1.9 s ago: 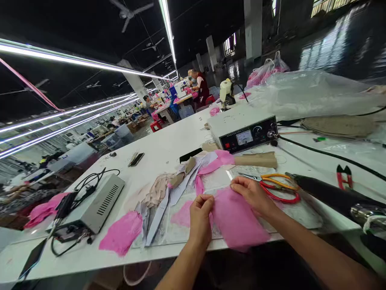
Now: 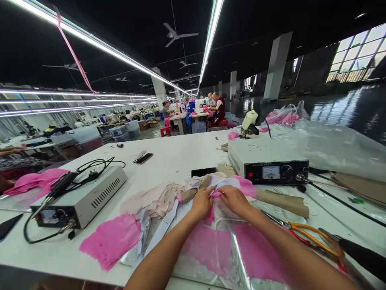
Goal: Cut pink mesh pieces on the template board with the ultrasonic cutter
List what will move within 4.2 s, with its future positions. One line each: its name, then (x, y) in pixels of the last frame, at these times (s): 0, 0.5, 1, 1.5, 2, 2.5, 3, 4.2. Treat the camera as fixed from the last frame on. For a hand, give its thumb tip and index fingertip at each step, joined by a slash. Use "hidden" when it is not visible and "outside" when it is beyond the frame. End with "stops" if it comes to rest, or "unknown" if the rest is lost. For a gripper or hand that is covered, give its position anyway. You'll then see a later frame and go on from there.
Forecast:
smaller pink mesh piece: (244, 186) (242, 187) (243, 195) (227, 275) outside outside outside (210, 289)
left hand: (218, 196)/(216, 190) (208, 195)/(211, 185) (241, 193)/(257, 219) (242, 286)/outside outside (217, 278)/(216, 286) (209, 275)/(211, 278) (203, 267)/(201, 271)
right hand: (217, 196)/(218, 192) (248, 183)/(250, 180) (244, 177)/(242, 178) (247, 267)/(235, 236) outside (217, 280)/outside (219, 273)/(223, 281) (214, 263)/(222, 279)

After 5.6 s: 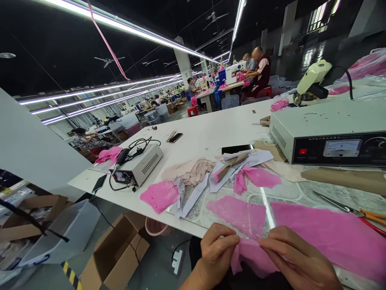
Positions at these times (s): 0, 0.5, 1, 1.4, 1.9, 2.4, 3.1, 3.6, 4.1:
smaller pink mesh piece: (252, 256) (253, 248) (243, 238) (236, 234) (228, 226) (224, 224) (224, 223) stops
left hand: (234, 242)/(242, 242) (239, 229)/(234, 230) (233, 221)/(227, 223) (230, 212)/(225, 213) (223, 196)/(221, 197) stops
right hand: (268, 248)/(259, 247) (258, 233)/(265, 245) (248, 226)/(258, 239) (240, 218)/(248, 228) (240, 206)/(247, 217) (231, 207)/(240, 216) (236, 205)/(245, 218) (239, 207)/(248, 222) (239, 207)/(248, 222)

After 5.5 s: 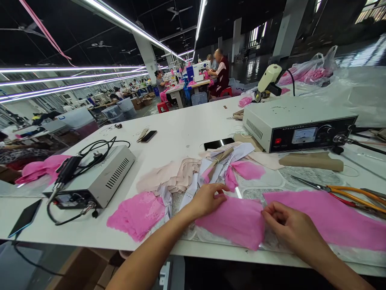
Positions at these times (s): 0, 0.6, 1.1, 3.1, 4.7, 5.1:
smaller pink mesh piece: (235, 221) (239, 219) (243, 219) (229, 210) stops
bundle of paper patterns with pink and tan fabric: (224, 164) (224, 164) (224, 164) outside hidden hidden
yellow-handled scissors: (343, 193) (343, 193) (343, 193) (343, 193) (343, 193) (357, 190)
red-handled scissors: (343, 200) (343, 200) (343, 200) (343, 200) (343, 200) (354, 198)
left hand: (224, 197)/(230, 192) (225, 204)/(233, 202) (225, 226)/(239, 217) outside (300, 244)/(307, 226) (299, 243)/(308, 226)
right hand: (262, 213)/(269, 225) (263, 204)/(269, 215) (263, 200)/(265, 203) outside unknown

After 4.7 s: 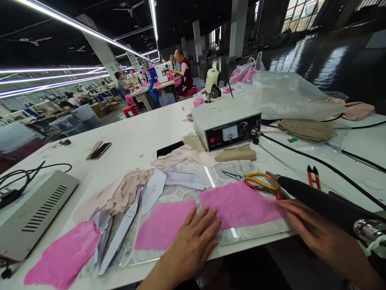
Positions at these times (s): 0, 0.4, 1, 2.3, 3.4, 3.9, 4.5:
large pink mesh piece: hidden hidden (237, 206) (223, 206) (223, 201) stops
yellow-handled scissors: (256, 180) (261, 177) (272, 170) stops
red-handled scissors: (261, 188) (263, 185) (270, 180) (266, 174) stops
left hand: (216, 241)/(223, 222) (216, 240)/(223, 222) (218, 229)/(227, 214) (189, 201)/(196, 199) (224, 228)/(233, 210) (229, 233)/(234, 208) (231, 233)/(230, 203)

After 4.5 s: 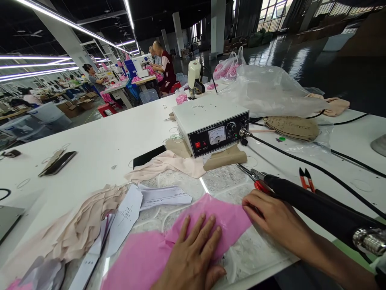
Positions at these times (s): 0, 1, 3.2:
black ultrasonic cutter handpiece: (320, 209) (320, 209) (339, 184)
left hand: (224, 271)/(221, 228) (224, 270)/(223, 229) (233, 245)/(228, 216)
right hand: (245, 203)/(245, 210) (241, 197)/(245, 207) (337, 172)/(354, 163)

